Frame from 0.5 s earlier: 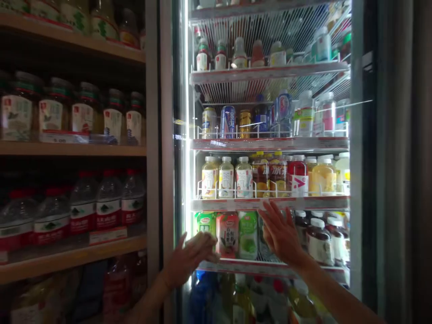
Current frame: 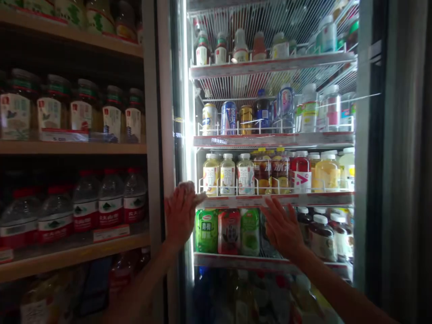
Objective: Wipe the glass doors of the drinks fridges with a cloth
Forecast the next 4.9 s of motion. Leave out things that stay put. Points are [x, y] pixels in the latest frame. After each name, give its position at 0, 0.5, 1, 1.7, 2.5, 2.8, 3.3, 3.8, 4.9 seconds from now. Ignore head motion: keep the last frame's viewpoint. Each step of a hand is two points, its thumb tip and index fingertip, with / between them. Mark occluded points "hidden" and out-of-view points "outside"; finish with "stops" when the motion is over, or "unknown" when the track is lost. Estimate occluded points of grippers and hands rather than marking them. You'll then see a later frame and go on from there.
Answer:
small beige cloth: [187, 191] [190, 168] [225, 182] [256, 216] [255, 223] [349, 229] [347, 236] [370, 229] [284, 215]
left hand: [195, 213]/[199, 199] [205, 186]/[200, 171] [228, 205]/[220, 184] [261, 224]/[245, 206] [236, 227]/[229, 207] [239, 236]/[237, 219] [241, 238]/[237, 221] [240, 240]/[236, 222] [238, 242]/[236, 223]
right hand: [269, 223]/[260, 207] [284, 224]/[278, 205] [230, 207]/[230, 184] [260, 218]/[258, 202] [265, 240]/[255, 224] [331, 242]/[342, 226] [327, 248]/[338, 232] [349, 241]/[363, 224] [297, 230]/[292, 211]

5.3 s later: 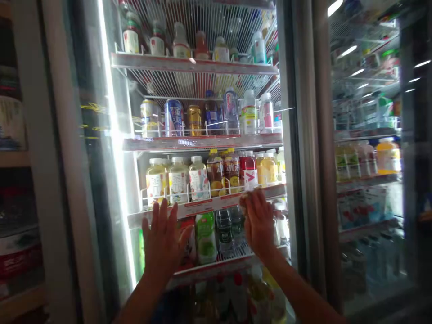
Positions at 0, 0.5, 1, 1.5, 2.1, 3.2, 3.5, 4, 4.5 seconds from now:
small beige cloth: [248, 200] [231, 211] [218, 203] [255, 187] [290, 170] [246, 164] [248, 143] [214, 156] [180, 167]
left hand: [186, 227]/[174, 208] [189, 223]/[176, 204] [188, 225]/[176, 205] [185, 226]/[176, 206] [191, 197]/[180, 175] [179, 184]/[172, 162] [180, 184]/[172, 162] [179, 188]/[173, 167] [150, 198]/[131, 174]
right hand: [254, 213]/[253, 195] [244, 219]/[237, 202] [229, 216]/[221, 199] [261, 198]/[260, 180] [278, 183]/[284, 165] [259, 172]/[253, 155] [249, 158]/[246, 139] [223, 168]/[213, 150] [196, 178]/[179, 161]

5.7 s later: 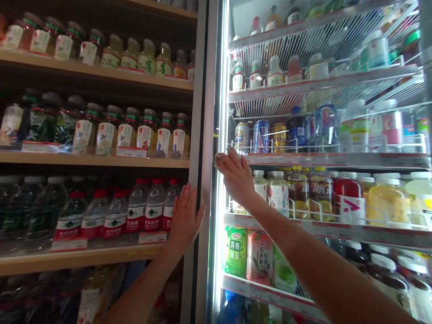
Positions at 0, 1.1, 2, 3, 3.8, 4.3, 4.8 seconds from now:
small beige cloth: [222, 161] [271, 204] [356, 214] [376, 251] [319, 249] [298, 238] [268, 240]
left hand: [202, 207]/[196, 188] [246, 228]/[240, 205] [267, 234]/[259, 211] [299, 240]/[296, 216] [290, 254]/[285, 229] [263, 260]/[259, 236] [234, 271]/[228, 245]
right hand: [228, 179]/[215, 166] [275, 220]/[265, 202] [348, 234]/[356, 214] [394, 268]/[396, 245] [333, 259]/[329, 238] [303, 256]/[292, 235] [278, 270]/[263, 250]

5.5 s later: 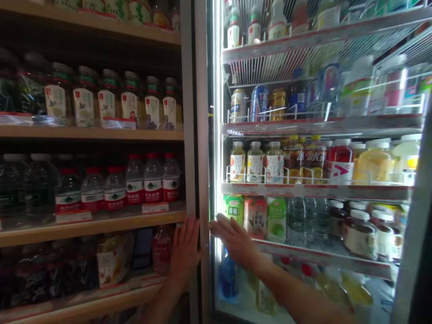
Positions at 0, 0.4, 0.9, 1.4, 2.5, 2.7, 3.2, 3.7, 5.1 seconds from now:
small beige cloth: [216, 226] [223, 234] [279, 210] [306, 214] [429, 253] [429, 209] [377, 200] [407, 187] [384, 168]
left hand: [201, 239]/[199, 219] [205, 243]/[204, 223] [237, 242]/[235, 219] [273, 247]/[272, 223] [314, 250]/[319, 228] [324, 239]/[325, 213] [301, 215]/[295, 189] [301, 204]/[297, 180] [294, 203]/[292, 182]
right hand: [221, 234]/[209, 224] [229, 241]/[218, 231] [282, 229]/[274, 213] [308, 237]/[300, 220] [413, 258]/outside [401, 223]/[430, 207] [384, 211]/[399, 191] [397, 199]/[417, 180] [364, 183]/[386, 161]

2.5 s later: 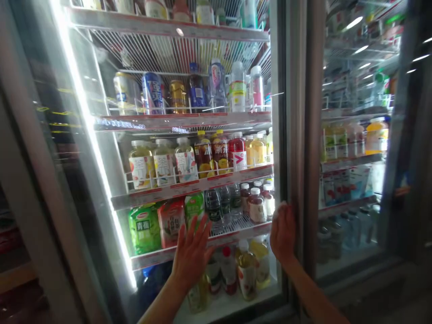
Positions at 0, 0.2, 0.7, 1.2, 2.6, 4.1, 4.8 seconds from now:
small beige cloth: [280, 213] [274, 184] [249, 184] [261, 171] [244, 159] [117, 171] [89, 181]
left hand: [215, 244]/[212, 223] [219, 231]/[211, 209] [198, 215]/[183, 193] [195, 204]/[181, 182] [191, 206]/[181, 185] [144, 179]/[137, 161] [120, 188]/[109, 170]
right hand: [275, 220]/[283, 207] [265, 198]/[273, 183] [254, 192]/[256, 175] [259, 181]/[263, 165] [237, 173]/[243, 154] [247, 173]/[250, 155] [247, 172]/[249, 154]

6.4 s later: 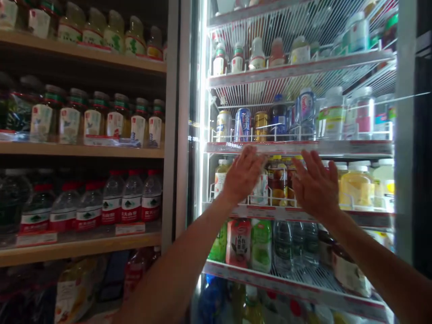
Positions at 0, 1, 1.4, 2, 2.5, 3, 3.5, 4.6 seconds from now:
small beige cloth: [254, 158] [288, 163] [208, 150] [210, 158] [224, 169] [238, 197] [232, 210] [197, 201]
left hand: [252, 168]/[257, 154] [286, 174]/[296, 160] [215, 156]/[212, 142] [224, 167]/[220, 152] [232, 183]/[234, 168] [245, 213]/[248, 195] [237, 226]/[244, 213] [217, 213]/[213, 198]
right hand: [292, 178]/[290, 159] [309, 182]/[315, 160] stops

